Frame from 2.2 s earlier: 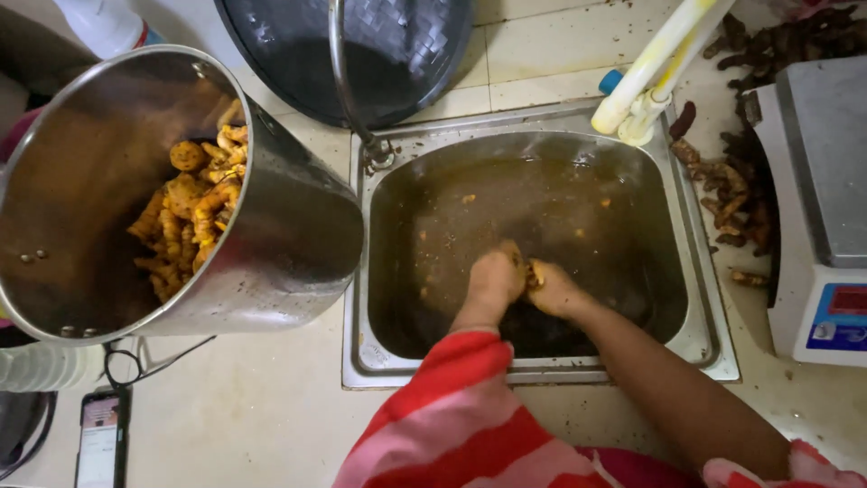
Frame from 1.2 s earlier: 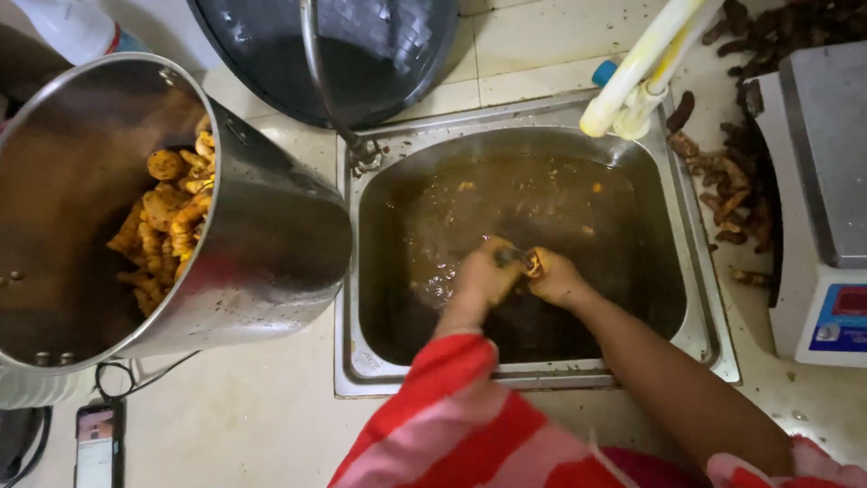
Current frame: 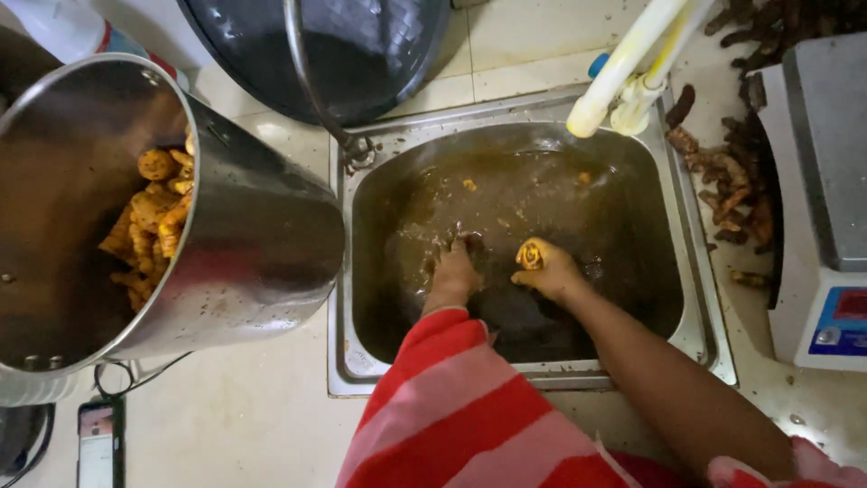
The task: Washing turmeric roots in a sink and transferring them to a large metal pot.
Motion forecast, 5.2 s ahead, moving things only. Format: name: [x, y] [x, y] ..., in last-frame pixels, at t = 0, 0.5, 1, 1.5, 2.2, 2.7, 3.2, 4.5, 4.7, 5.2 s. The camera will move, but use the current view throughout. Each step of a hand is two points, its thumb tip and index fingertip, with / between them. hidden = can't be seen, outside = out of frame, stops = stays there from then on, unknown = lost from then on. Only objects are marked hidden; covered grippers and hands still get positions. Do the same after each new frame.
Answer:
small dark scrubbing pad: [467, 248] [517, 234] [529, 247] [520, 247] [519, 224] [512, 225] [466, 239] [502, 228] [468, 232] [508, 231]
left hand: [481, 278]/[459, 247] [525, 235]/[508, 234] [536, 248]/[519, 251] [531, 246]/[513, 253] [523, 228]/[505, 233] [519, 233]/[497, 231] [473, 255]/[453, 238] [509, 238]/[485, 220] [478, 243]/[455, 226] [513, 235]/[499, 238]
right hand: [514, 278]/[517, 259] [513, 277]/[520, 270] [506, 283]/[516, 278] [522, 274]/[522, 261] [511, 289]/[519, 272] [507, 284]/[514, 277] [502, 282]/[504, 257] [506, 285]/[520, 277] [516, 277]/[519, 260] [520, 280]/[525, 273]

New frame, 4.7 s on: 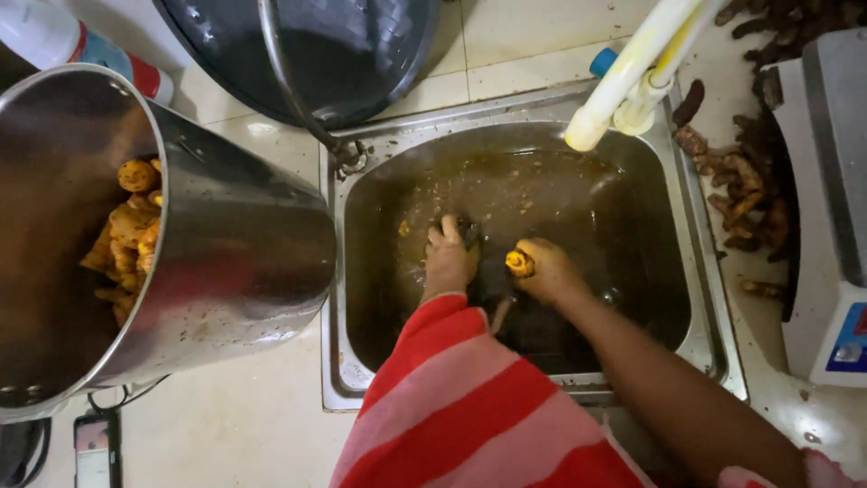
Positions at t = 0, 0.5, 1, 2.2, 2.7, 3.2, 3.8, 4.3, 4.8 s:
orange turmeric root: [519, 262] [525, 263] [515, 274] [532, 250] [531, 258] [531, 262] [530, 267] [529, 266] [529, 257]
small dark scrubbing pad: [466, 232] [507, 231] [500, 237] [480, 249] [519, 254] [505, 255] [516, 256] [518, 259] [458, 240]
left hand: [476, 243]/[452, 226] [512, 236]/[498, 238] [505, 232]/[487, 233] [490, 254]/[475, 247] [522, 261]/[524, 247] [508, 274]/[518, 267] [514, 276]/[526, 260] [528, 260]/[517, 257] [471, 255]/[466, 239]
right hand: [516, 279]/[519, 261] [521, 281]/[525, 274] [511, 291]/[511, 280] [528, 270]/[537, 253] [538, 268]/[536, 263] [534, 267]/[533, 267] [536, 275]/[538, 272] [538, 270]/[527, 270] [531, 274]/[530, 256]

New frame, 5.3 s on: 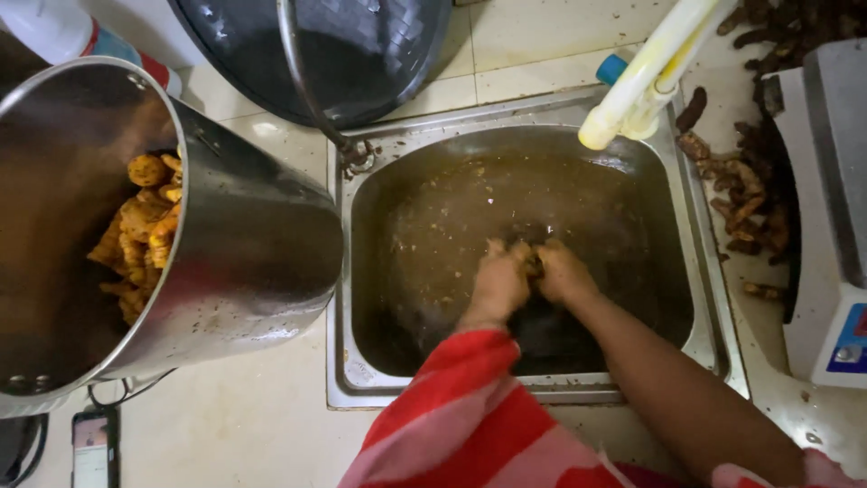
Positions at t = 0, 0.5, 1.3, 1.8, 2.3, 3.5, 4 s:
orange turmeric root: [536, 264] [538, 265] [537, 253] [531, 253] [541, 253] [534, 244] [534, 249]
small dark scrubbing pad: [523, 259] [523, 258] [509, 252] [505, 247] [521, 255] [493, 242] [492, 243]
left hand: [523, 270]/[529, 256] [522, 275]/[529, 261] [520, 257]/[521, 248] [506, 262]/[517, 248] [524, 261]/[530, 247] [505, 243]/[501, 239] [504, 243]/[505, 236]
right hand: [536, 283]/[536, 267] [545, 275]/[534, 269] [532, 272]/[537, 244] [529, 271]/[531, 251] [530, 275]/[533, 241] [544, 223]/[528, 233] [538, 233]/[527, 236]

